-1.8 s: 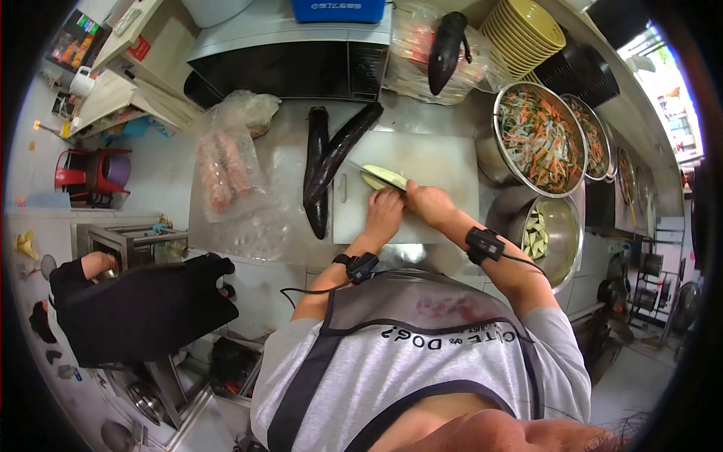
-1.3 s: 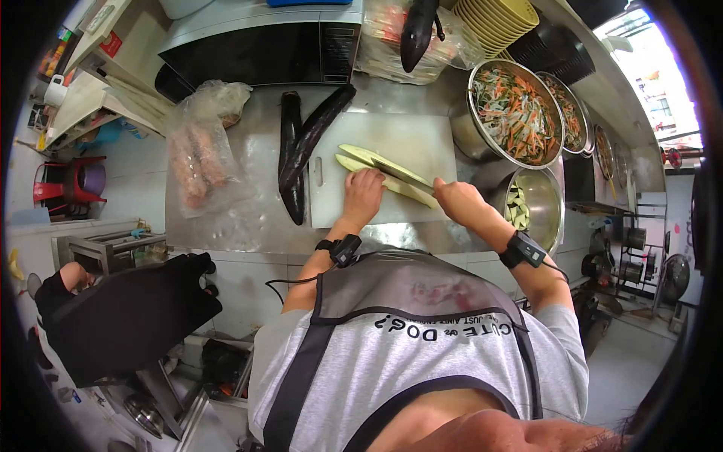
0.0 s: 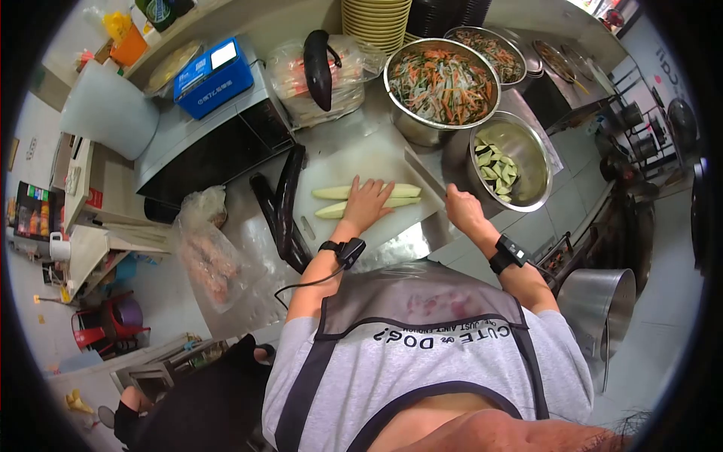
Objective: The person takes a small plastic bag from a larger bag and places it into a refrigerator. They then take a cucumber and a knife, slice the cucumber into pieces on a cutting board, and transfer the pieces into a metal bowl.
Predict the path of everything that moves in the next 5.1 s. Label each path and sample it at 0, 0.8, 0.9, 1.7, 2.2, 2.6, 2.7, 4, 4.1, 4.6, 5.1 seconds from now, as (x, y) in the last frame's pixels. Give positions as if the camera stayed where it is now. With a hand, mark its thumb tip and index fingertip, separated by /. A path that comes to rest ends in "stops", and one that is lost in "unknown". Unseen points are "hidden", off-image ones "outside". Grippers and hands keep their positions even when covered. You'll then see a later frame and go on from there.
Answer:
steel cleaver: (425, 173) (410, 180) (409, 180) (401, 179) (394, 184) (392, 182) (391, 185) (380, 182) (377, 186) (372, 187) (365, 190)
left hand: (391, 211)/(393, 184) (394, 194)/(396, 185) (394, 195)/(396, 185) (383, 200)/(389, 186) (384, 200)/(389, 188) (376, 205)/(379, 190) (375, 204)/(378, 192) (360, 209)/(361, 194) (359, 210)/(360, 194) (357, 210)/(359, 194) (350, 210)/(349, 195)
right hand: (449, 199)/(454, 197) (442, 204)/(446, 198) (444, 206)/(446, 200) (433, 202)/(440, 199) (419, 203)/(427, 200) (423, 203)/(430, 199) (424, 205)/(429, 202) (409, 198)/(417, 196) (407, 203)/(416, 199) (397, 203)/(406, 200) (394, 206)/(404, 201)

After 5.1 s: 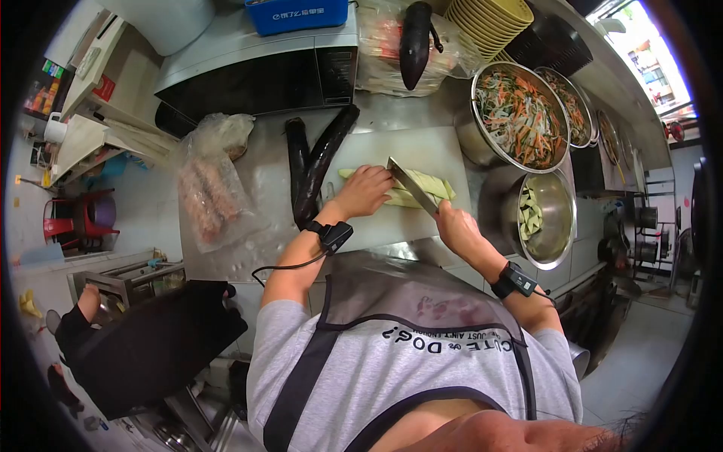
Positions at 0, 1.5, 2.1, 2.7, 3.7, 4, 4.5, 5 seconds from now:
steel cleaver: (413, 186) (393, 184) (398, 174) (395, 189) (384, 183) (384, 196) (392, 186) (480, 214)
cut pale eggplant strips: (398, 189) (402, 189) (406, 189) (407, 188) (404, 187) (408, 188) (413, 184) (422, 185)
left hand: (387, 198)/(393, 183) (368, 199)/(374, 183) (377, 202)/(380, 189) (376, 203)/(379, 189) (370, 205)/(371, 197) (364, 204)/(366, 193) (367, 201)/(368, 193) (425, 211)/(426, 170)
right hand: (436, 215)/(446, 214) (417, 211)/(428, 210) (415, 200)/(426, 201) (419, 218)/(429, 214) (406, 210)/(416, 208) (410, 224)/(420, 223) (410, 216)/(419, 215) (476, 236)/(480, 241)

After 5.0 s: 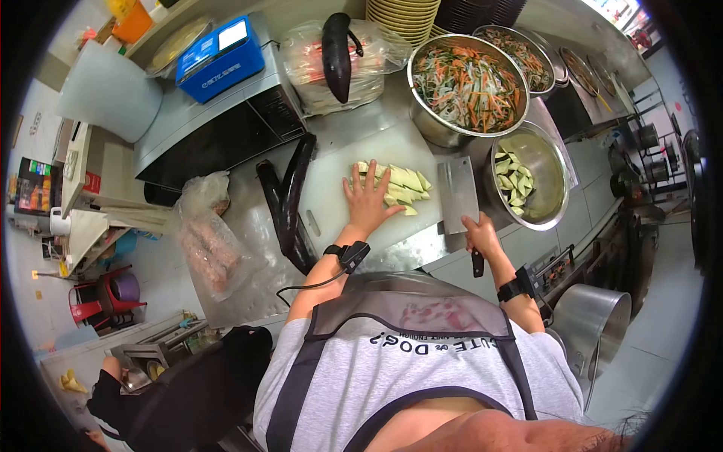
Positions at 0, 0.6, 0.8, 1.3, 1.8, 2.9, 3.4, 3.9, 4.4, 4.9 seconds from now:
steel cleaver: (459, 195) (397, 208) (395, 210) (514, 217) (571, 193) (420, 202) (545, 196) (561, 199) (461, 189) (445, 186)
cut pale eggplant strips: (392, 186) (375, 182) (367, 184) (519, 163) (515, 176) stops
long dark purple eggplant: (293, 190) (293, 190) (293, 190) (293, 190) (293, 190) (293, 190) (293, 190) (292, 190) (292, 189) (323, 180)
left hand: (402, 210)/(389, 171) (405, 201)/(388, 171) (399, 204)/(380, 177) (545, 209)/(546, 159) (404, 164)/(390, 142) (419, 186)/(415, 177) (550, 163)/(556, 152) (344, 35)/(332, 24) (277, 202)/(264, 205) (324, 195)/(316, 171)
right hand: (461, 219)/(468, 222) (399, 222)/(400, 222) (391, 225)/(393, 229) (524, 230)/(522, 227) (568, 229)/(571, 233) (433, 226)/(434, 228) (532, 235)/(534, 234) (547, 238)/(550, 234) (481, 231)/(489, 230) (462, 217)/(469, 216)

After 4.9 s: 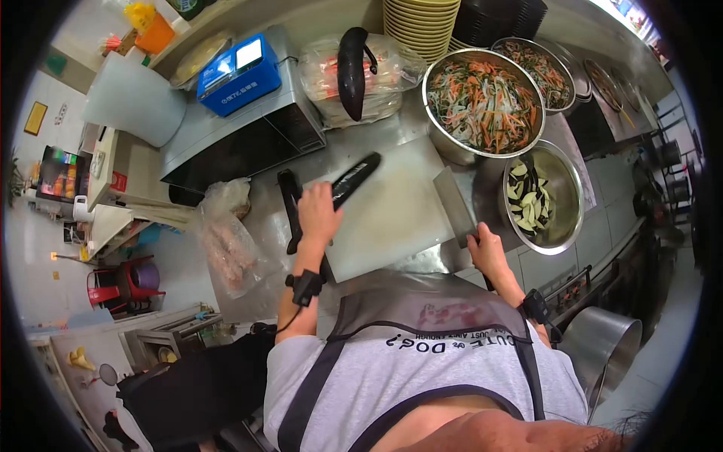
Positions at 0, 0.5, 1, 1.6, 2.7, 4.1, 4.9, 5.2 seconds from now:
steel cleaver: (454, 206) (452, 200) (421, 190) (392, 212) (404, 217) (380, 199) (329, 185) (334, 187)
long dark purple eggplant: (334, 195) (380, 207) (373, 213) (376, 215) (374, 215) (373, 207) (368, 208) (372, 221)
left hand: (336, 208)/(329, 186) (389, 221)/(391, 204) (379, 229)/(384, 218) (379, 228)/(373, 218) (378, 228)/(371, 218) (365, 218)/(355, 203) (363, 219)/(355, 204) (362, 233)/(356, 225)
right hand: (469, 237)/(476, 237) (470, 228)/(478, 224) (457, 205)/(465, 201) (429, 223)/(439, 215) (440, 230)/(447, 222) (407, 220)/(417, 216) (357, 202)/(366, 198) (360, 196)/(369, 191)

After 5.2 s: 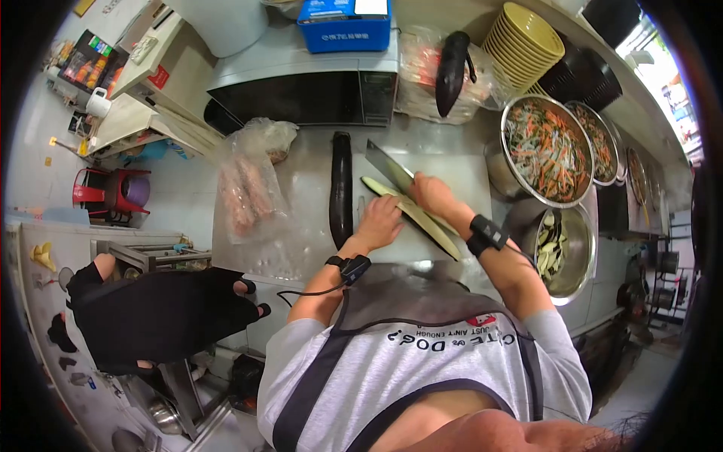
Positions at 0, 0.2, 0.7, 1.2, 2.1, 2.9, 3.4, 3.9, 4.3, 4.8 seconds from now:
steel cleaver: (390, 168) (397, 168) (429, 209) (450, 209) (445, 224) (443, 225) (410, 197) (404, 171) (461, 178) (465, 211)
long dark purple eggplant: (413, 215) (418, 217) (418, 215) (435, 210) (432, 206) (432, 207) (423, 197) (426, 212) (434, 210) (436, 208)
left hand: (401, 223)/(400, 213) (396, 221)/(399, 212) (399, 227)/(401, 214) (421, 226)/(420, 212) (422, 225)/(423, 213) (421, 225)/(421, 214) (419, 225)/(419, 216) (420, 232)/(419, 223) (428, 229)/(430, 215) (446, 218)/(450, 204)
right hand: (412, 187)/(421, 186) (419, 187)/(428, 187) (450, 237)/(460, 234) (477, 235)/(486, 234) (470, 248)/(479, 244) (465, 249)/(475, 249) (436, 219)/(446, 218) (425, 194)/(434, 193) (478, 212)/(487, 213) (486, 235)/(494, 236)

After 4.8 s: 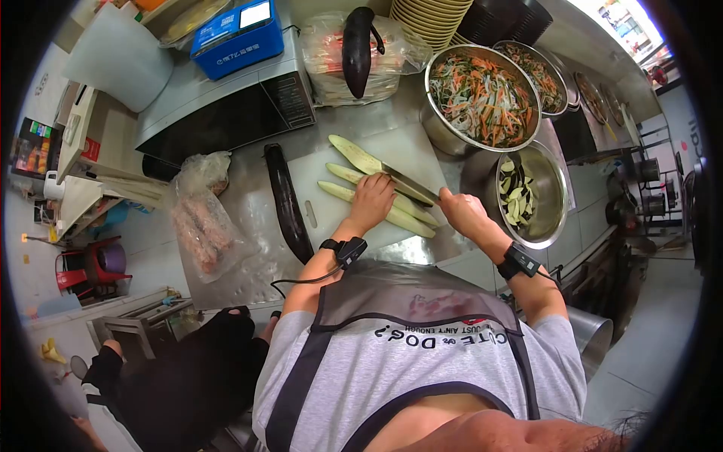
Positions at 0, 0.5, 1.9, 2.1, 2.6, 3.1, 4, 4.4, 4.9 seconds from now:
steel cleaver: (411, 184) (408, 180) (356, 139) (351, 140) (345, 130) (459, 178) (432, 176) (435, 176) (444, 182)
long dark purple eggplant: (382, 190) (380, 188) (381, 191) (380, 195) (389, 202) (395, 190) (373, 195) (367, 190) (371, 186)
left hand: (395, 197)/(394, 182) (392, 193)/(392, 180) (390, 198)/(392, 188) (390, 206)/(393, 195) (402, 230)/(400, 208) (411, 223)/(414, 176) (409, 219)/(396, 170) (383, 192)/(381, 168) (382, 168)/(390, 153)
right hand: (440, 202)/(449, 200) (436, 197)/(445, 195) (381, 166)/(387, 163) (378, 163)/(383, 159) (379, 156)/(382, 152) (476, 210)/(483, 210) (454, 203)/(457, 203) (455, 201)/(460, 200) (461, 208)/(467, 209)

